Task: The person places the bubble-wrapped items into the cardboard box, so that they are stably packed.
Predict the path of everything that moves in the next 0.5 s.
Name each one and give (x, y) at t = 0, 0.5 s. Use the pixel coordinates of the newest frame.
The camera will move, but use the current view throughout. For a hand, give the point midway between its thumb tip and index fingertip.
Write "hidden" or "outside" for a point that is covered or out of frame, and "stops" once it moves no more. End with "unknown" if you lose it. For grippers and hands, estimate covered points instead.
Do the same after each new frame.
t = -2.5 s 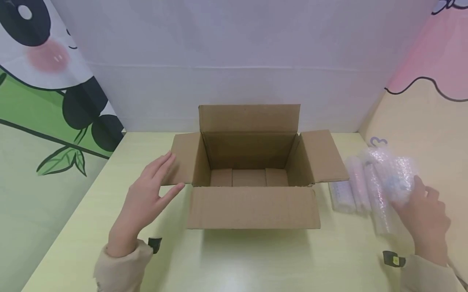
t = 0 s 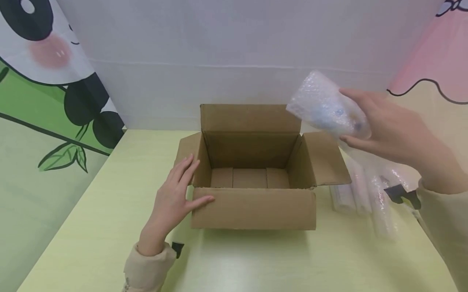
bubble-wrapped blue and white bottle: (342, 119) (283, 127)
right hand: (335, 118) (276, 123)

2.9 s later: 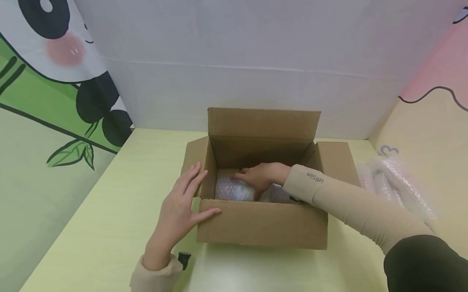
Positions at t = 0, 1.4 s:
right hand: (236, 189) (240, 167)

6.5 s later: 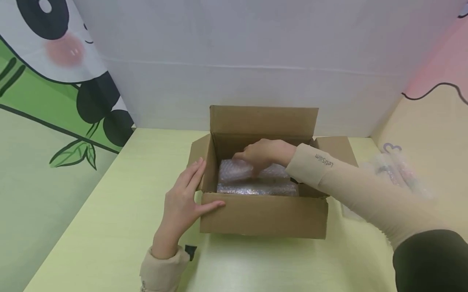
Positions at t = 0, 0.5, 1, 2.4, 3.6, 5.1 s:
bubble-wrapped item with red label: (388, 176) (388, 176) (388, 176) (388, 176) (399, 211) (412, 159)
right hand: (237, 168) (237, 171) (234, 167) (361, 140) (381, 192) (395, 138)

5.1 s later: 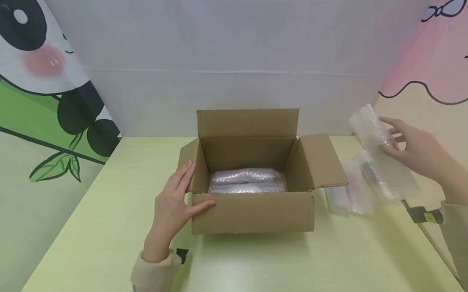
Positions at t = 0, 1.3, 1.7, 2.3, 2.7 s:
bubble-wrapped item with red label: (384, 151) (248, 162) (249, 174) (249, 180) (250, 179)
right hand: (370, 133) (229, 160) (230, 173) (230, 172) (250, 137)

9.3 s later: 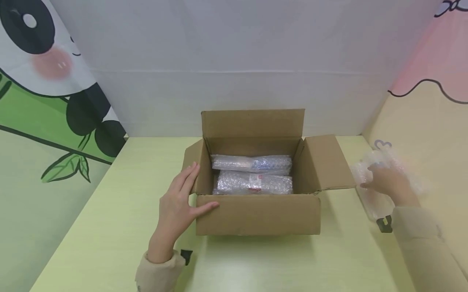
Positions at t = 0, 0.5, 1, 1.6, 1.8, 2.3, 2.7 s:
bubble-wrapped pale pink tube: (372, 192) (371, 192) (372, 190) (376, 171) (378, 163) (363, 132) (310, 131)
right hand: (357, 177) (355, 182) (357, 180) (361, 162) (362, 153) (346, 126) (300, 126)

